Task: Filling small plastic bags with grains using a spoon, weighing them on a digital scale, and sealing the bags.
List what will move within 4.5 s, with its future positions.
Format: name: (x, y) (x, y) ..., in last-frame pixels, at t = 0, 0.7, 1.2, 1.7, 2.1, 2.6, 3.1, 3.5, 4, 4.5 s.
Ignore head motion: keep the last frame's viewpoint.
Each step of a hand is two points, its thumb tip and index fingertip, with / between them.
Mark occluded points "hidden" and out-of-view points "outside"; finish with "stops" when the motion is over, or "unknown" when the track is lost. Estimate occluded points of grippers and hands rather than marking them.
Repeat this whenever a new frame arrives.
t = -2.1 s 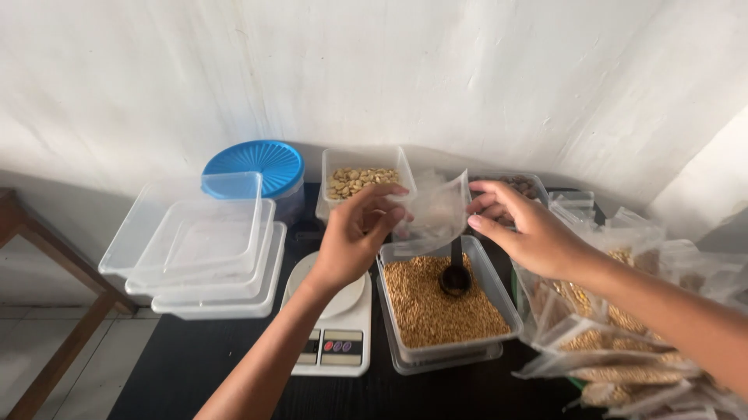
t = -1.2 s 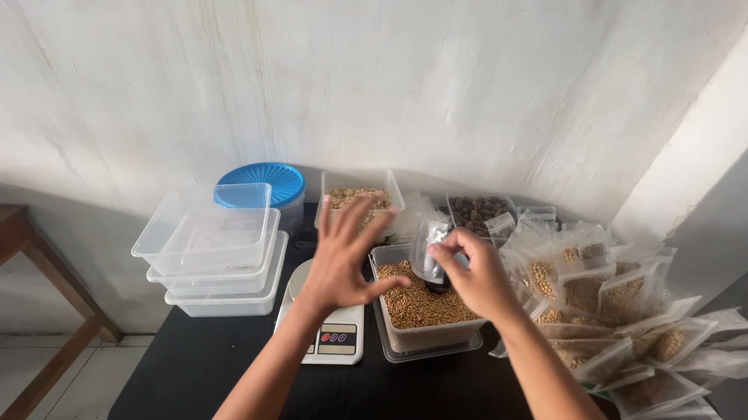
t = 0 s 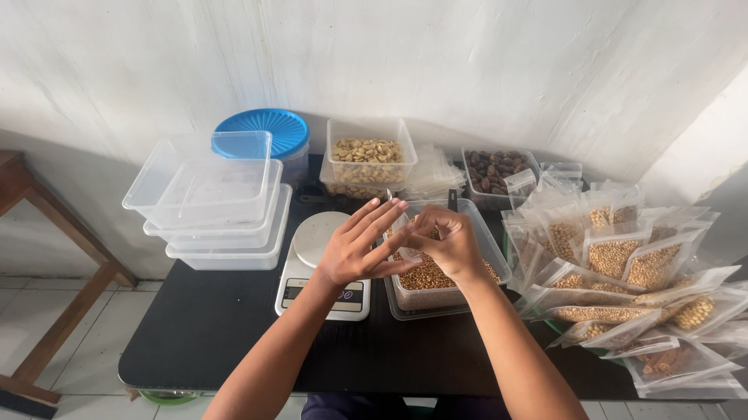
small clear zip bag: (403, 237) (393, 231) (391, 214) (402, 203) (409, 201) (428, 195) (414, 192) (394, 185) (399, 227) (398, 232)
left hand: (422, 261)/(417, 229) (414, 250)/(399, 226) (416, 238)/(422, 220) (410, 229)/(394, 213) (396, 221)/(392, 214) (399, 219)/(399, 219) (393, 222)/(390, 225) (394, 225)/(390, 230) (416, 259)/(405, 197) (415, 260)/(409, 201)
right hand: (393, 238)/(417, 244) (398, 227)/(411, 233) (412, 222)/(404, 226) (406, 222)/(403, 217) (401, 221)/(399, 218) (408, 222)/(409, 226) (411, 225)/(414, 236) (408, 221)/(404, 213) (405, 218)/(395, 224) (399, 223)/(400, 226)

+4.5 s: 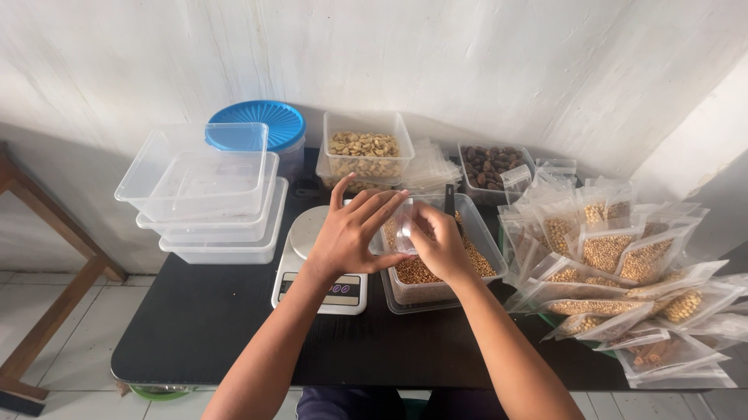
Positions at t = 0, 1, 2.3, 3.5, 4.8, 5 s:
small clear zip bag: (397, 228) (372, 260) (375, 228) (383, 235) stops
black measuring spoon: (450, 204) (450, 204) (450, 204) (450, 204) (439, 220) (440, 214)
left hand: (414, 255)/(409, 196) (404, 272)/(403, 225) (394, 254)/(392, 207) (397, 262)/(397, 211) (401, 264)/(401, 208) (406, 258)/(408, 200)
right hand: (398, 219)/(399, 222) (391, 268)/(390, 271) (440, 203)/(431, 195) (443, 231)/(457, 215) (426, 242)/(426, 233) (431, 227)/(432, 223)

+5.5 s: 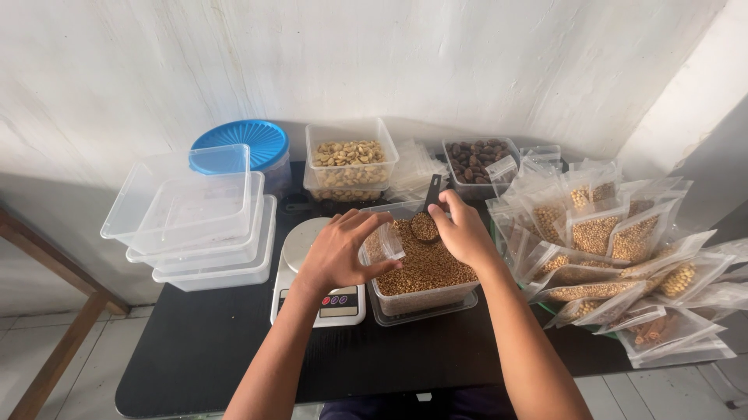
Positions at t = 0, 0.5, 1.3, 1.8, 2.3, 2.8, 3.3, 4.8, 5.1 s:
small clear zip bag: (382, 244) (398, 238) (414, 225) (416, 224) (418, 223) (420, 218) (424, 208) (426, 205) (408, 201)
black measuring spoon: (428, 213) (435, 206) (437, 196) (436, 192) (439, 192) (442, 187) (442, 172) (454, 177) (485, 168)
left hand: (403, 264)/(395, 217) (419, 264)/(407, 219) (432, 257)/(413, 215) (432, 254)/(414, 213) (435, 248)/(418, 208) (439, 246)/(423, 202) (446, 227)/(426, 183) (449, 205)/(433, 175) (436, 203)/(406, 157)
right hand: (432, 208)/(437, 209) (442, 201)/(445, 205) (431, 204)/(440, 204) (431, 204)/(439, 203) (435, 201)/(441, 199) (439, 198)/(446, 196) (454, 196)/(448, 177) (458, 192)/(465, 173) (474, 190)/(497, 167)

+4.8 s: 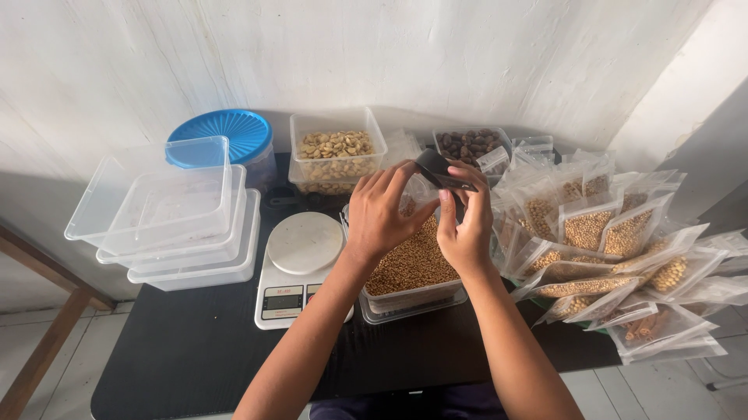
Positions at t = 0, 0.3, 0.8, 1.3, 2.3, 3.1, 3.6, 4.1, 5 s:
small clear zip bag: (413, 201) (393, 198) (341, 202) (367, 206) (377, 204) (332, 177) (362, 197) (367, 199) (370, 197)
black measuring spoon: (441, 173) (474, 163) (399, 208) (409, 248) (409, 248) (391, 234) (404, 217) (412, 219) (394, 228)
left hand: (437, 201)/(420, 169) (423, 199)/(392, 151) (299, 164)/(349, 143) (332, 165)/(369, 167) (349, 182)/(387, 160) (352, 186)/(340, 142) (376, 219)/(358, 172) (385, 217)/(359, 179) (384, 211)/(358, 176)
right hand: (446, 188)/(453, 168) (463, 185)/(487, 162) (414, 223)/(410, 199) (410, 201)/(397, 196) (387, 227)/(387, 217) (396, 238)/(396, 226) (406, 230)/(402, 223) (403, 230)/(406, 226) (381, 232)/(391, 240)

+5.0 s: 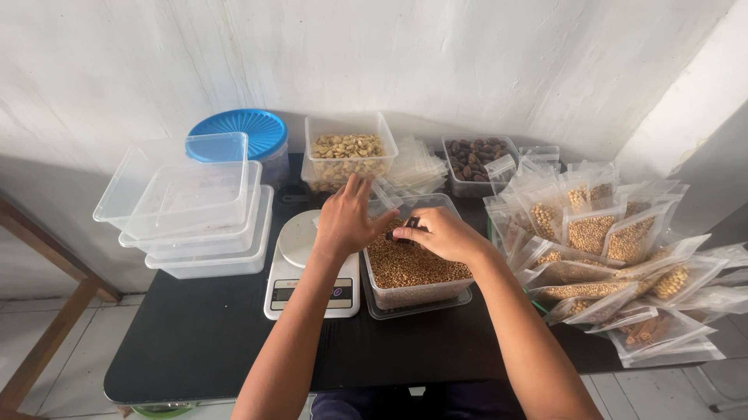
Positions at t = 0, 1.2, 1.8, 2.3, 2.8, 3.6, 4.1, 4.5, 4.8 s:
black measuring spoon: (406, 229) (414, 223) (409, 230) (412, 227) (418, 213) (419, 213) (404, 224) (408, 221) (416, 217)
right hand: (393, 232)/(402, 240) (391, 225)/(412, 242) (395, 262)/(403, 245) (401, 251)/(404, 238) (409, 230)/(407, 219) (418, 225)/(415, 219) (396, 237)/(405, 233) (406, 227)/(423, 242) (410, 206)/(428, 227)

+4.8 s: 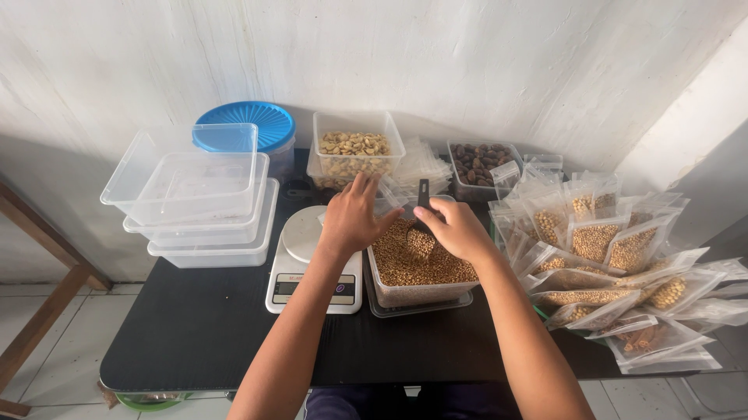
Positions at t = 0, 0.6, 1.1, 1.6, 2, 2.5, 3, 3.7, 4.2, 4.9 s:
small clear zip bag: (388, 196) (399, 215) (405, 215) (406, 214) (405, 215) (407, 211) (405, 210) (404, 208) stops
black measuring spoon: (422, 217) (446, 197) (439, 198) (437, 195) (434, 195) (434, 190) (435, 191) (433, 196) (433, 200) (435, 190)
left hand: (401, 211)/(379, 177) (407, 237)/(398, 191) (420, 237)/(403, 193) (419, 237)/(402, 194) (419, 235)/(402, 193) (418, 233)/(400, 189) (419, 227)/(400, 183) (423, 225)/(397, 181) (422, 224)/(397, 177) (425, 217)/(396, 170)
right hand: (417, 207)/(434, 228) (456, 190)/(448, 190) (440, 186)/(443, 196) (438, 191)/(444, 196) (433, 194)/(442, 194) (432, 195)/(444, 186) (431, 197)/(441, 186) (425, 205)/(440, 200) (424, 211)/(443, 205) (426, 200)/(437, 201)

